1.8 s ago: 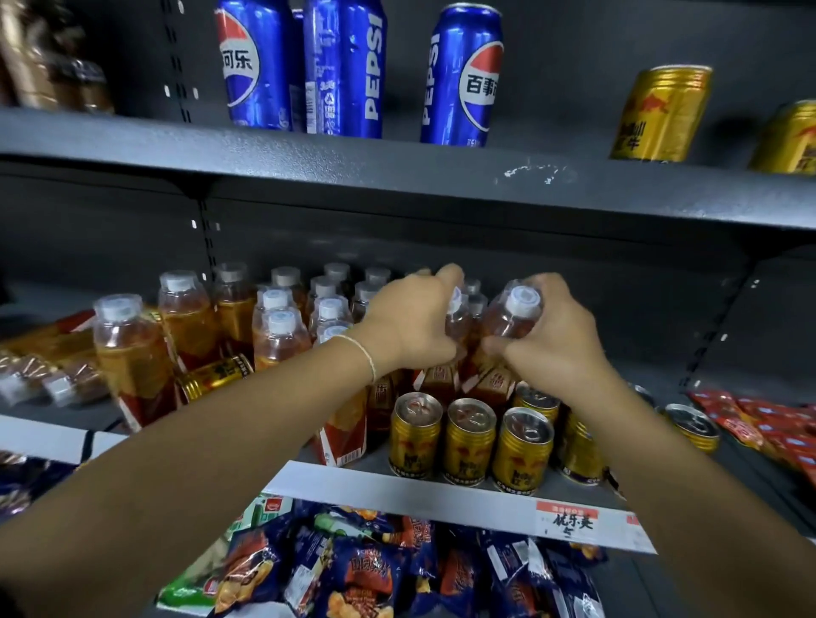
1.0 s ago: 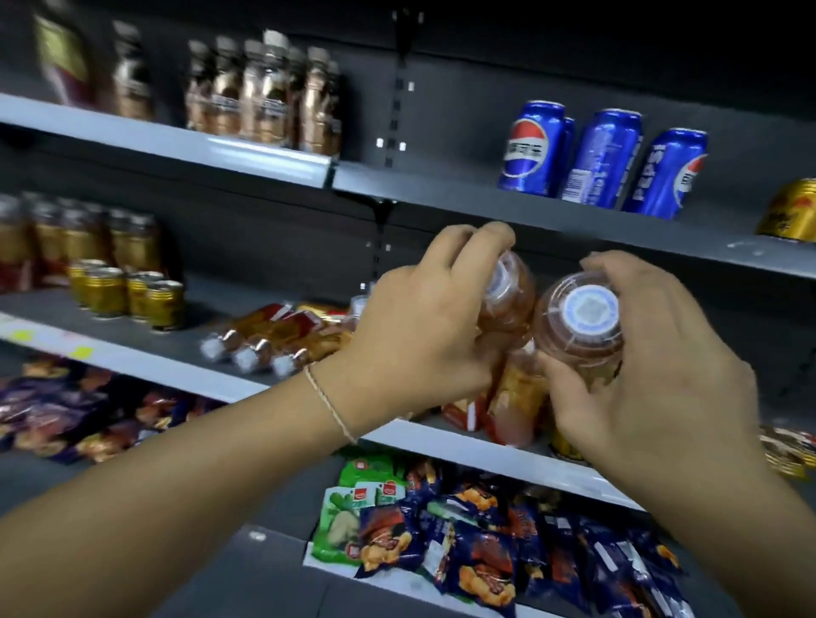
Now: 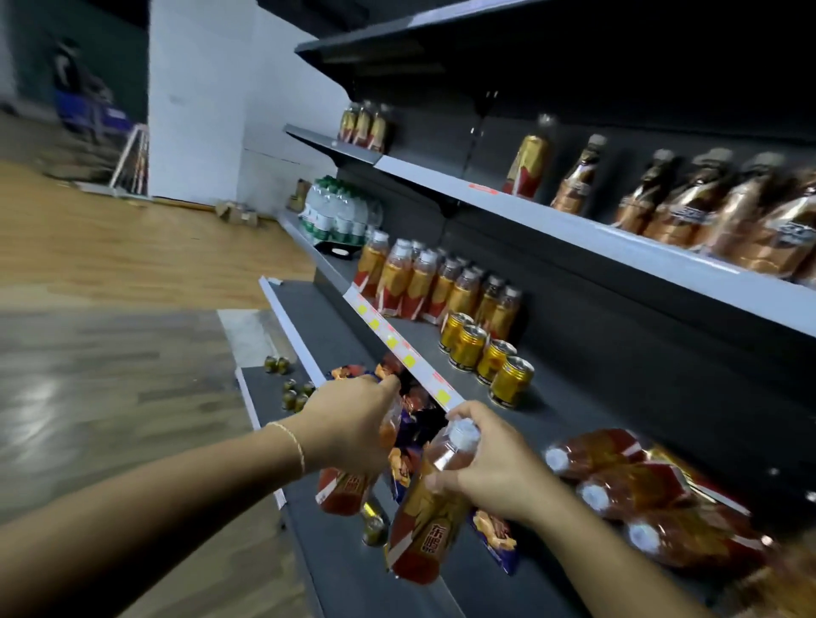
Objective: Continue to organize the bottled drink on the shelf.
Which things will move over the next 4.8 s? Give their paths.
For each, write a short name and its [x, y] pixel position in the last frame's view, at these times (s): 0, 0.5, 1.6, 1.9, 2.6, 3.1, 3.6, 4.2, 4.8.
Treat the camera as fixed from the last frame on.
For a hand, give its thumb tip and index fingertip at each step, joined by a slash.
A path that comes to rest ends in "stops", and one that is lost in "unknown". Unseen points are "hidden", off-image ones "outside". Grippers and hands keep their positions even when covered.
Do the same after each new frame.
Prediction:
amber energy drink bottle: [357, 465] [391, 352] [406, 281] [403, 280] [407, 273] hidden hidden hidden hidden
amber energy drink bottle: [431, 503] [441, 363] [438, 302] [435, 300] stops
left hand: [379, 436]/[385, 396] [403, 335]/[402, 308] [420, 277]/[425, 262] [415, 283]/[423, 262] [414, 281]/[435, 251] [557, 392]/[570, 384] outside outside outside
right hand: [429, 486]/[445, 425] [440, 351]/[453, 314] [431, 287]/[451, 270] [429, 284]/[450, 261] [452, 293]/[465, 281] [585, 407]/[598, 397] outside outside outside

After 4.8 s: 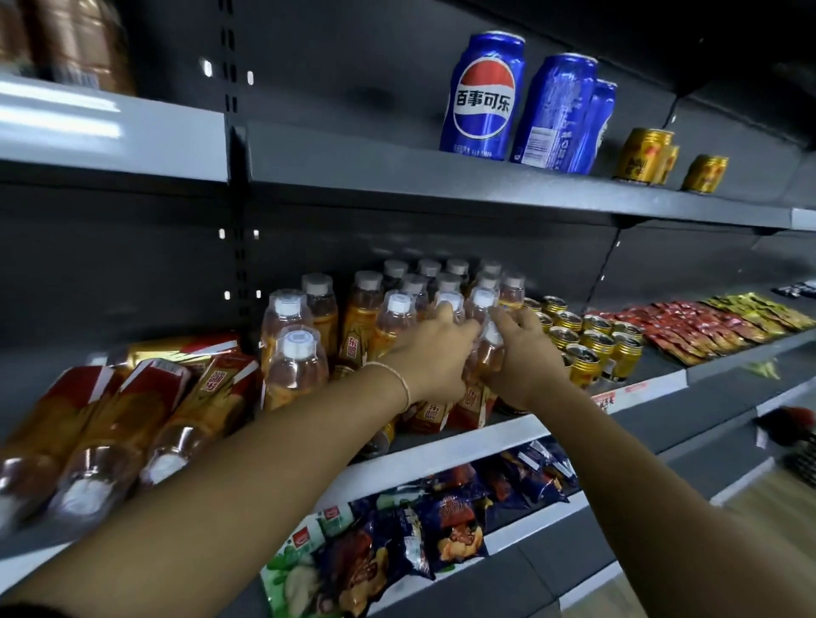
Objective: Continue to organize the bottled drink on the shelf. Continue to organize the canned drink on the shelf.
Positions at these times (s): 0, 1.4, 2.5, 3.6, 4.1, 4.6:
amber energy drink bottle: [436, 367] outside outside outside outside outside
amber energy drink bottle: [478, 370] outside outside outside hidden hidden
left hand: [450, 379]/[471, 327] outside outside outside outside [110, 359]/[128, 313]
right hand: [481, 362]/[492, 303] outside outside outside outside [101, 356]/[110, 323]

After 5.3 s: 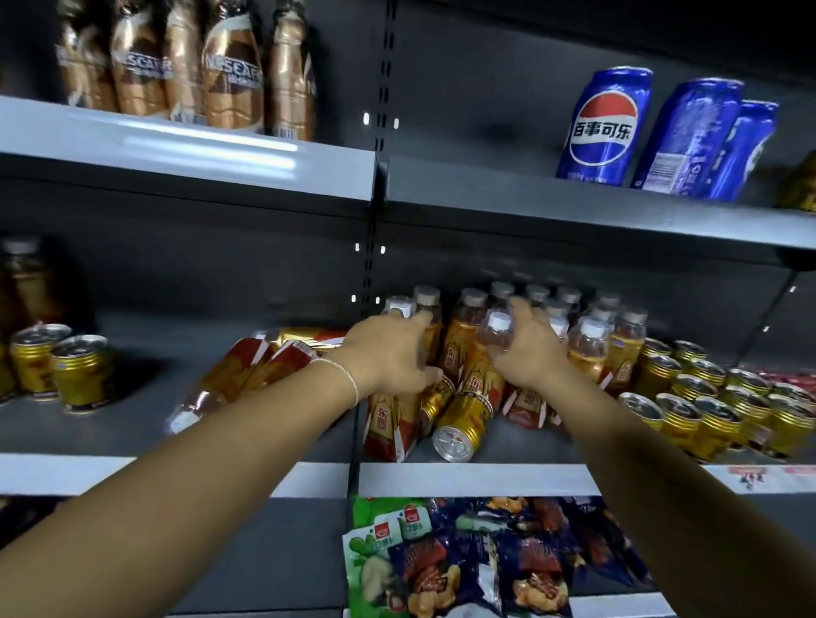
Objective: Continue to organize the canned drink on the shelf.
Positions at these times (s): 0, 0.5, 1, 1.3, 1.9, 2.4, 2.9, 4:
amber energy drink bottle: [394, 401] [393, 403] [387, 364] [309, 360] outside outside outside [43, 293]
amber energy drink bottle: [486, 363] [497, 372] [497, 336] [403, 303] outside outside [70, 268] [110, 300]
left hand: [442, 368]/[432, 309] [417, 404]/[417, 339] [386, 370]/[386, 307] [309, 352]/[308, 284] outside outside outside [52, 296]/[57, 250]
right hand: [487, 349]/[511, 297] [487, 366]/[507, 313] [489, 330]/[510, 266] [401, 332]/[417, 263] outside outside [46, 262]/[52, 200] [84, 296]/[120, 245]

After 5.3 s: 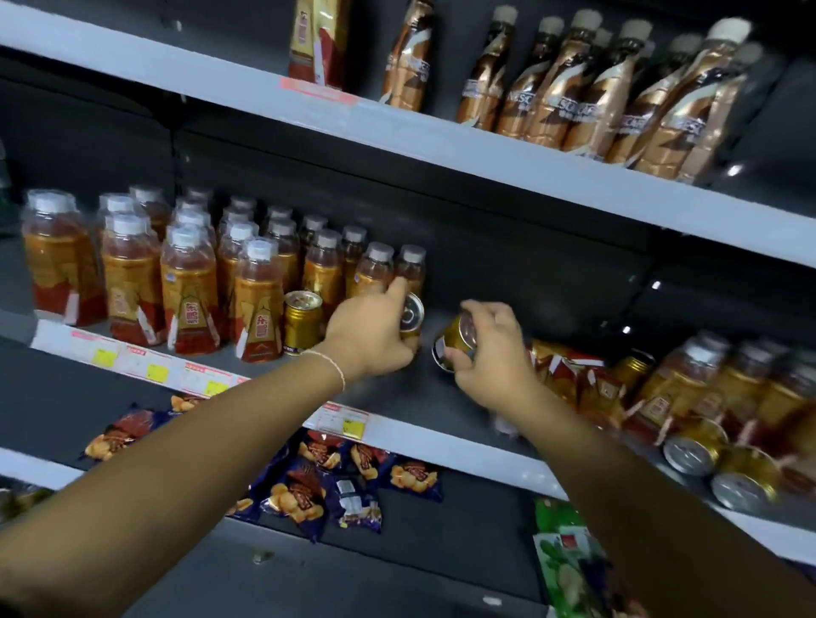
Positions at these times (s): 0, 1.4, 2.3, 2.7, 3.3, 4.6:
gold Red Bull can: [403, 319] outside outside outside stops
gold Red Bull can: [456, 342] outside outside outside stops
left hand: [415, 338]/[401, 299] outside outside outside outside outside
right hand: [449, 352]/[463, 304] outside outside outside outside outside

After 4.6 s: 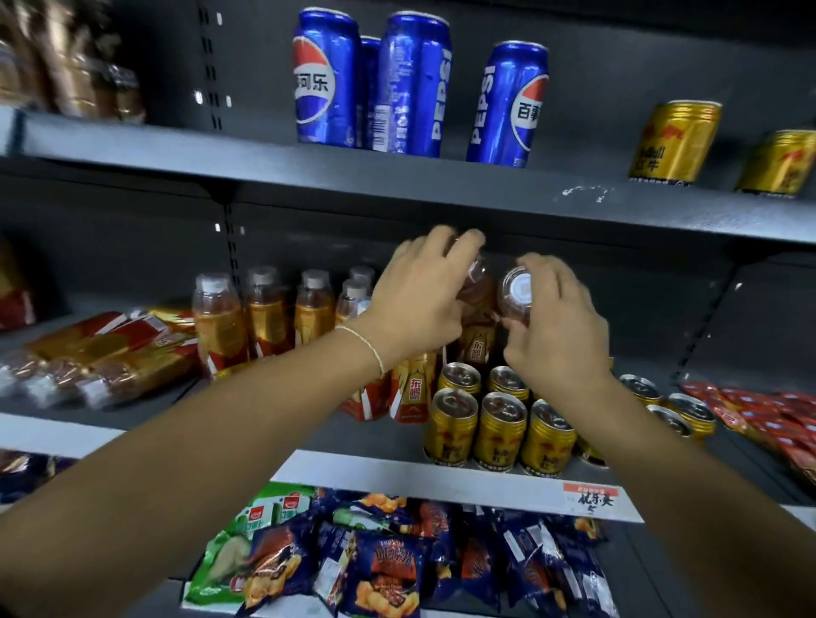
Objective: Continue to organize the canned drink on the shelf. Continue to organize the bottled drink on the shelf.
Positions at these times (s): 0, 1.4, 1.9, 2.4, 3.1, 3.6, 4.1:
amber energy drink bottle: [476, 319] outside outside outside outside outside outside
amber energy drink bottle: [516, 303] outside outside outside [7, 293] outside outside
left hand: [452, 307]/[476, 238] outside outside outside outside outside outside
right hand: [509, 327]/[521, 261] outside outside outside outside outside outside

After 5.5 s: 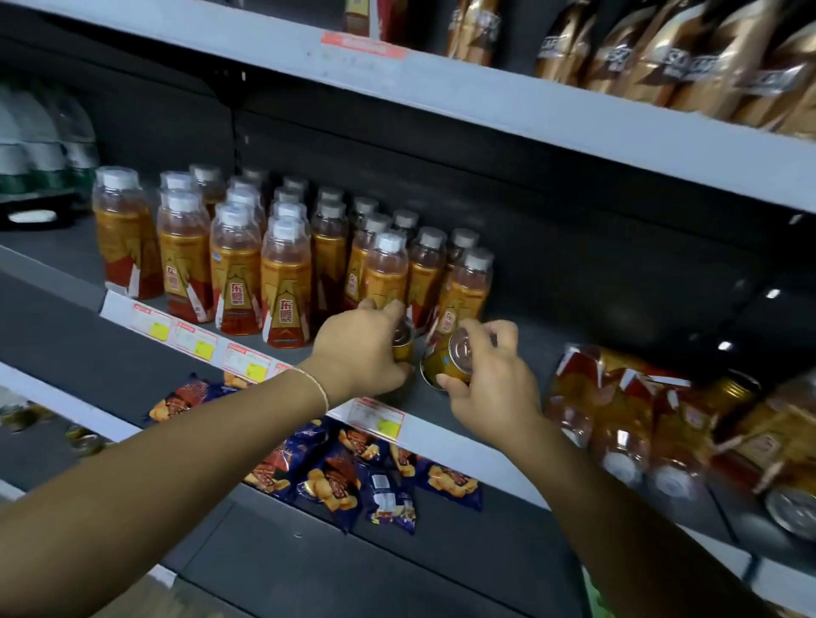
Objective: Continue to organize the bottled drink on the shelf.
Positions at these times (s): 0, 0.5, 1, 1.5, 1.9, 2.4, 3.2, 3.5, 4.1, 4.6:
amber energy drink bottle: hidden hidden outside outside outside outside outside outside outside [589, 570]
amber energy drink bottle: hidden hidden outside outside outside outside outside outside outside [733, 558]
gold Red Bull can: [399, 340] [772, 547] outside outside outside outside outside outside outside hidden
gold Red Bull can: [449, 358] outside outside outside outside outside outside outside outside hidden
left hand: [409, 364]/[395, 320] outside/[799, 510] outside outside outside outside outside outside outside [739, 567]/[707, 459]
right hand: [441, 378]/[461, 323] outside outside outside outside outside outside outside outside [805, 585]/[813, 489]

